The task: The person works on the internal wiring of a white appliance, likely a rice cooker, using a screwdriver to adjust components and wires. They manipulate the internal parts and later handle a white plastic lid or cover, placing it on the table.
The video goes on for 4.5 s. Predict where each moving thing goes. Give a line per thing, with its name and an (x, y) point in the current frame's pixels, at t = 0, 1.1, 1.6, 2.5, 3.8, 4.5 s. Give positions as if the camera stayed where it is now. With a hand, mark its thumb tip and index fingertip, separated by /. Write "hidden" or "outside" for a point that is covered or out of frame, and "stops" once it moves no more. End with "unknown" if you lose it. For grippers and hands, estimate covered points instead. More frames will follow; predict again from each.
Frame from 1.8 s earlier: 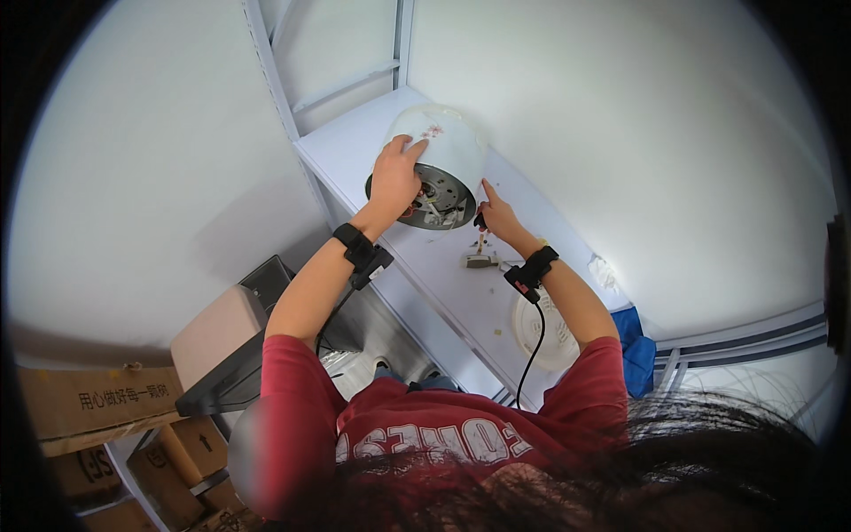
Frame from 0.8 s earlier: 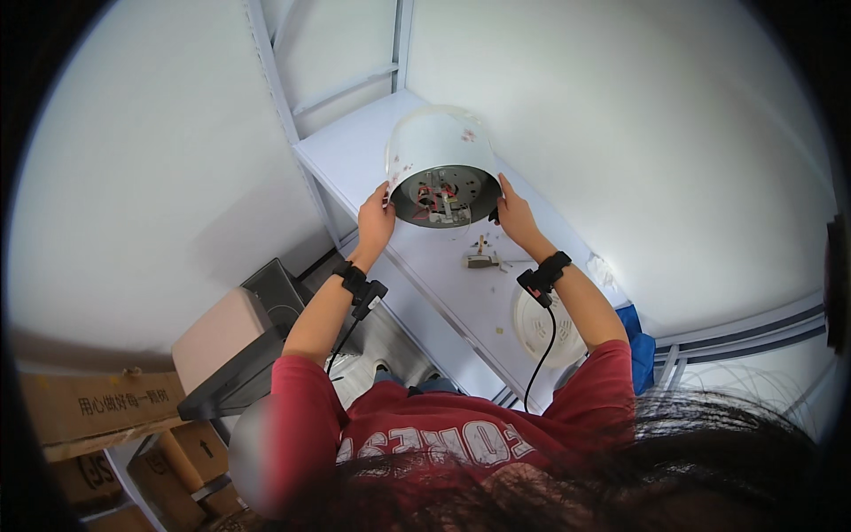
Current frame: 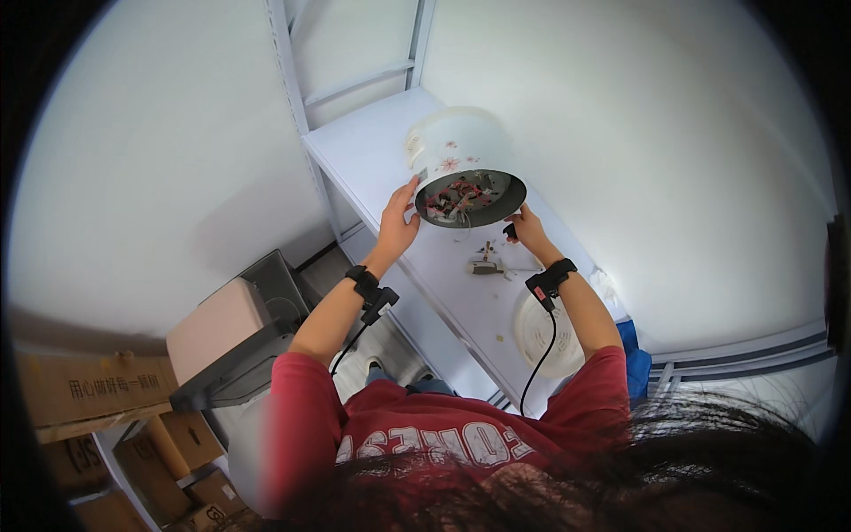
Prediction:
white rice cooker body: (464, 168) (467, 163) (466, 157) (455, 155) (461, 157) (465, 146)
small black power socket: (511, 231) (509, 220) (506, 216) (500, 216) (494, 214) (506, 210)
left hand: (413, 213)/(417, 178) (417, 184)/(409, 170) (413, 187)/(404, 159) (417, 192)/(390, 154) (430, 195)/(393, 157) (431, 176)/(402, 140)
right hand: (514, 214)/(510, 203) (512, 200)/(508, 212) (508, 194)/(499, 208) (499, 192)/(495, 204) (497, 194)/(496, 211) (510, 190)/(507, 184)

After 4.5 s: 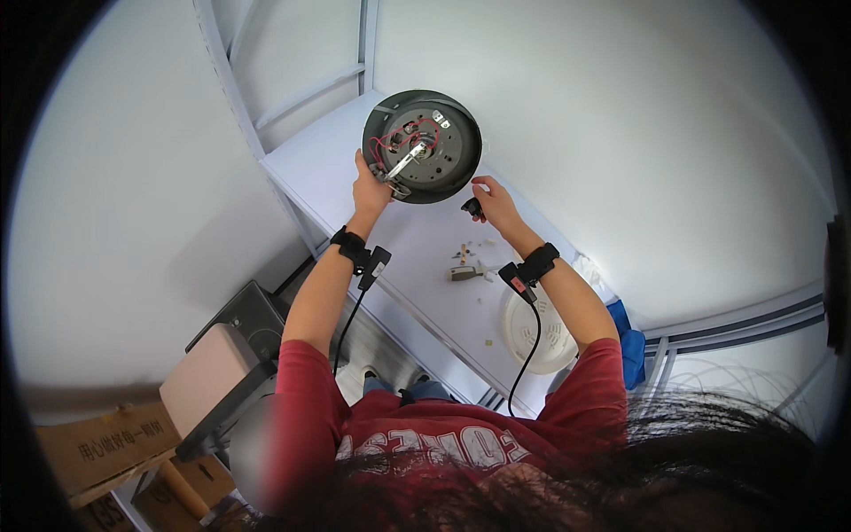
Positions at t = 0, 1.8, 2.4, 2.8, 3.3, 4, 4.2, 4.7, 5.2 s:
white rice cooker body: (422, 146) (416, 148) (416, 144) (417, 145) (410, 149) (397, 158) stops
small black power socket: (472, 206) (460, 199) (466, 179) (471, 177) (458, 217) stops
left hand: (391, 182)/(356, 149) (395, 210)/(396, 187) (391, 197)/(401, 185) (394, 201)/(406, 189) (432, 199)/(434, 196) (444, 199)/(445, 194) (440, 202)/(444, 193) (435, 205)/(439, 192) (406, 203)/(402, 193)
right hand: (473, 185)/(469, 180) (453, 177)/(459, 182) (458, 159)/(462, 167) (462, 154)/(462, 158) (448, 196)/(447, 184) (455, 206)/(448, 194) (453, 205)/(447, 194) stops

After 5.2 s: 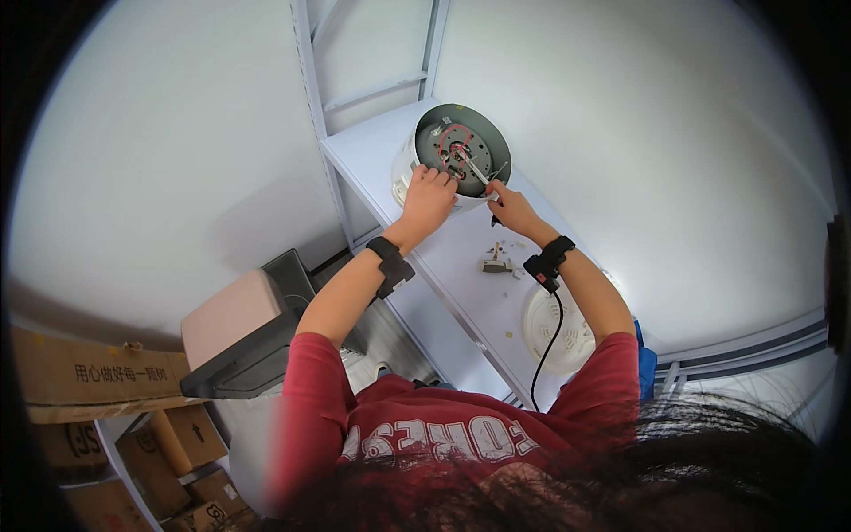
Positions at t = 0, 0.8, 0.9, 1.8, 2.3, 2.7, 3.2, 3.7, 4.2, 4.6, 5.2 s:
white rice cooker body: (453, 154) (459, 156) (458, 158) (462, 165) stops
small black power socket: (495, 218) (497, 217) (496, 216) (478, 220) (500, 207) (502, 205) (506, 204) (502, 196) (517, 193) (504, 191) (488, 194)
left hand: (453, 199)/(451, 189) (434, 182)/(454, 163) (426, 178)/(445, 153) (447, 217)/(452, 174) (455, 201)/(467, 170) (463, 221)/(486, 196) (459, 213)/(463, 173) (467, 207)/(459, 161) (450, 199)/(445, 153) (443, 196)/(445, 153) (488, 206)/(490, 182)
right hand: (491, 203)/(490, 192) (489, 199)/(490, 194) (489, 198)/(489, 193) (474, 198)/(480, 175) (496, 187)/(501, 181) (499, 183)/(501, 173) (502, 184)/(506, 177) (485, 202)/(495, 164) (497, 201)/(507, 175) (496, 200)/(509, 183) (494, 183)/(484, 196)

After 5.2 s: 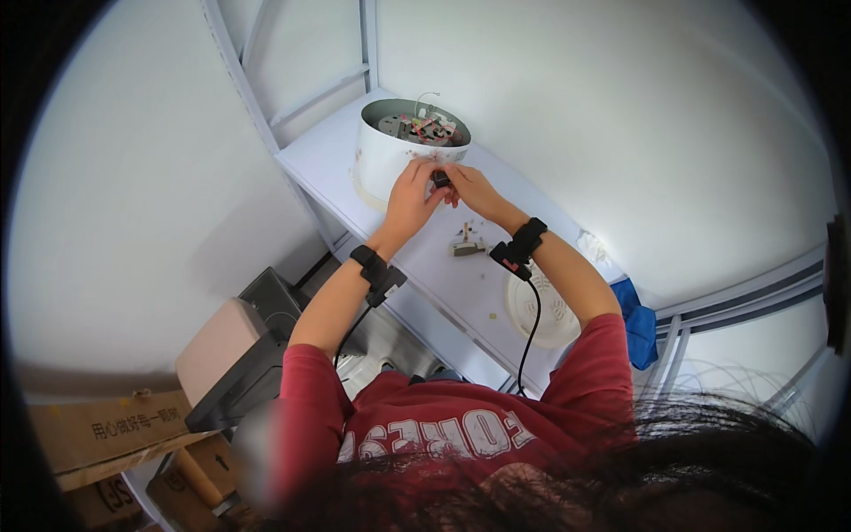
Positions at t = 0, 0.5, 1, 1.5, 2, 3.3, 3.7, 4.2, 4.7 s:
white rice cooker body: (411, 152) (411, 152) (411, 152) (411, 152) (411, 152) (436, 158) (434, 162) (426, 164) (425, 169)
small black power socket: (440, 178) (437, 170) (440, 169) (447, 175) (448, 177) (480, 200) (471, 215) (464, 221) (454, 227)
left hand: (442, 190)/(438, 166) (440, 178)/(433, 165) (443, 180)/(437, 160) (445, 184)/(446, 156) (442, 185)/(445, 155) (405, 177)/(391, 140) (394, 187)/(380, 140) (388, 200)/(367, 190) (383, 210)/(367, 183)
right hand: (444, 166)/(438, 180) (447, 171)/(446, 170) (451, 169)/(447, 173) (455, 176)/(444, 172) (447, 193)/(442, 170) (475, 208)/(477, 193) (468, 224)/(468, 208) (463, 229)/(463, 213) (453, 236)/(453, 220)

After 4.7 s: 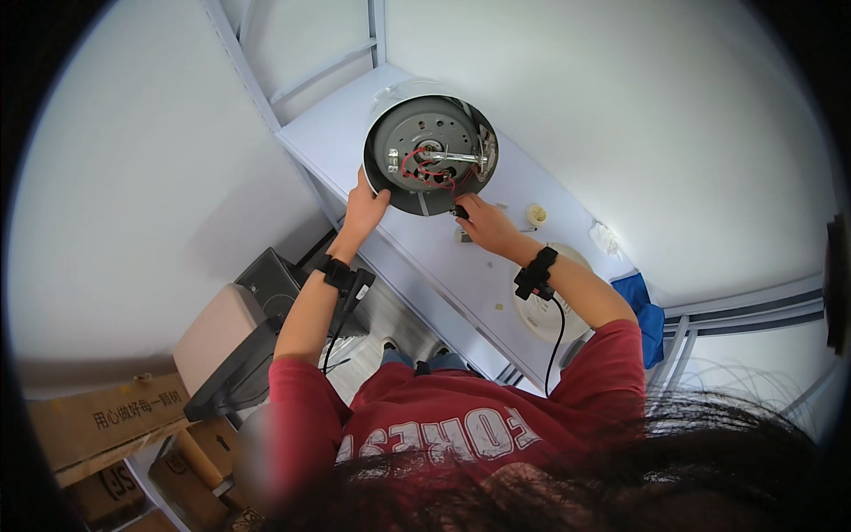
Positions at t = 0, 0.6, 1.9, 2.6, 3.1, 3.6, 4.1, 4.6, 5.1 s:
white rice cooker body: (431, 149) (449, 153) (454, 146) (449, 142) (446, 140) (443, 139) (435, 138) (439, 129) (446, 139)
small black power socket: (460, 211) (456, 185) (441, 198) (443, 193) (439, 189) (458, 171) (445, 204) (449, 192) (447, 207)
left hand: (385, 190)/(369, 162) (389, 178)/(367, 145) (395, 162)/(382, 143) (391, 164)/(377, 146) (390, 164)/(376, 148) (387, 162)/(375, 148) (387, 174)/(375, 165) (394, 173)/(396, 170) (396, 177)/(400, 172)
right hand: (459, 220)/(459, 204) (455, 198)/(464, 179) (440, 200)/(442, 197) (446, 206)/(441, 198) (439, 199)/(440, 189) (460, 183)/(462, 176) (455, 213)/(457, 204) (457, 198)/(460, 191) (455, 213)/(458, 205)

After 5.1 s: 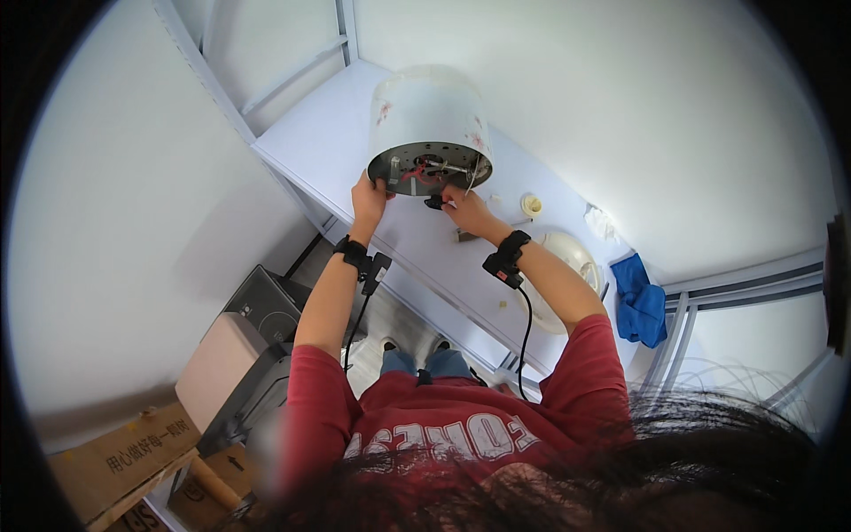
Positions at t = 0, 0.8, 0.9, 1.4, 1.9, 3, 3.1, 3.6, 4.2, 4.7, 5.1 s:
white rice cooker body: (428, 132) (463, 135) stops
small black power socket: (435, 202) (455, 220) (458, 222) (493, 235) (515, 259) (526, 262) stops
gray electric screwdriver: hidden (581, 350) (581, 350) (581, 350) (581, 350) hidden hidden (590, 340) (605, 348) (623, 350) (594, 328)
left hand: (379, 176)/(382, 170) (407, 166)/(398, 173) (406, 166)/(397, 173) (412, 190)/(400, 188) (507, 269)/(512, 259) (550, 304)/(553, 298) (556, 313)/(559, 307) (573, 351)/(575, 338) (589, 350)/(584, 343) (605, 359)/(610, 350) (576, 342)/(584, 328)
right hand: (443, 207)/(445, 198) (463, 227)/(467, 218) (466, 227)/(470, 218) (502, 236)/(503, 232) (521, 257)/(522, 254) (562, 296)/(567, 290) (570, 302)/(575, 295) (581, 347)/(587, 340) (593, 338)/(600, 333) (611, 347)/(612, 329) (584, 326)/(581, 310)

